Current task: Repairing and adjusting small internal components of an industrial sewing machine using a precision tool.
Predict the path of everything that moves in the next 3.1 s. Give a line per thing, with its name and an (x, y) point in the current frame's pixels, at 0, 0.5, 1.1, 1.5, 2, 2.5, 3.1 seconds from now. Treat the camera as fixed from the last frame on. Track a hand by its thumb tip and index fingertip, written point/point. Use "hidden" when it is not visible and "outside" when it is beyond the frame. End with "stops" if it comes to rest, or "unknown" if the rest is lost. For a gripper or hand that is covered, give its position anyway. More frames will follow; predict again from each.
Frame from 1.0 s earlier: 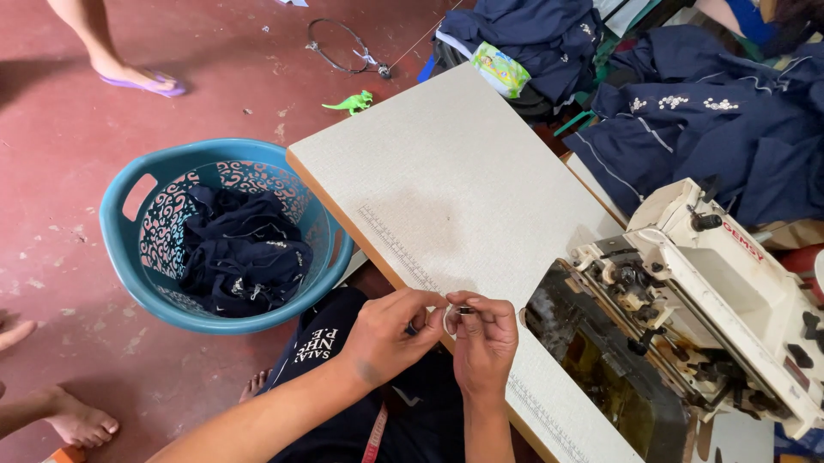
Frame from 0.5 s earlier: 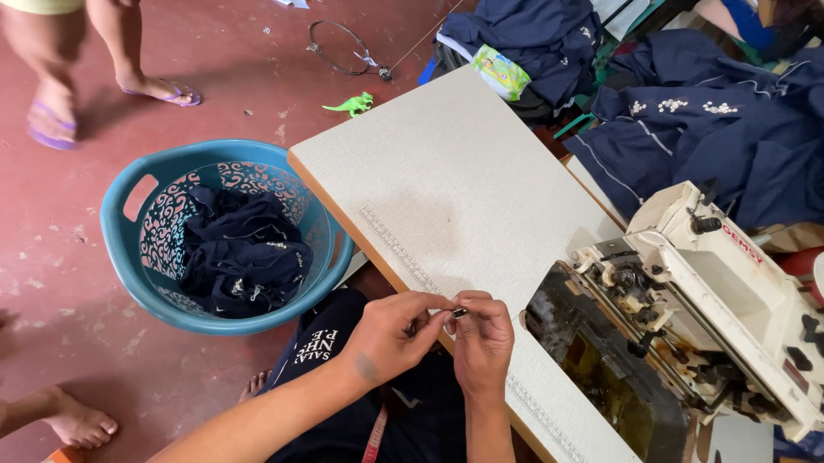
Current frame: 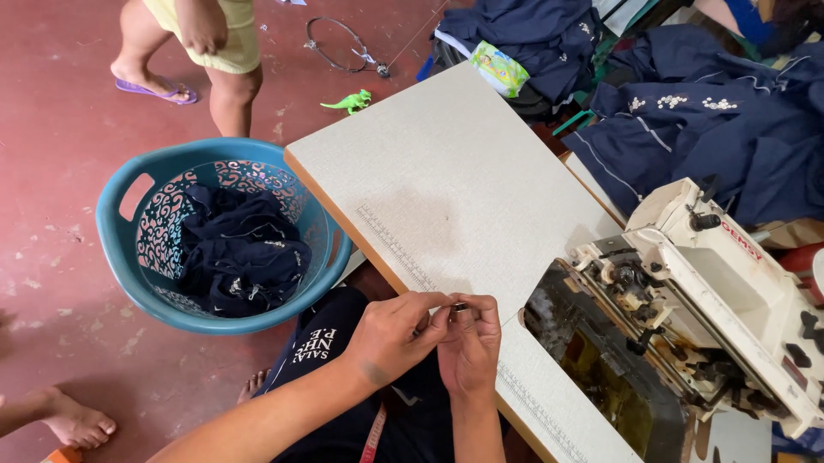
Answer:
small dark metal fitting with clear tube: (460, 307) (458, 308) (452, 310) (451, 313) (448, 315) (440, 312) (420, 319)
left hand: (445, 313)/(448, 300) (444, 313)/(453, 301) (439, 310)/(434, 319) (435, 310)/(435, 310) (439, 331)/(442, 331) (434, 316)/(447, 305) (413, 291)/(430, 301)
right hand: (464, 312)/(463, 303) (460, 312)/(458, 302) (456, 316)/(458, 308) (454, 321)/(457, 310) (444, 317)/(449, 310) (443, 322)/(448, 314) (436, 314)/(432, 320)

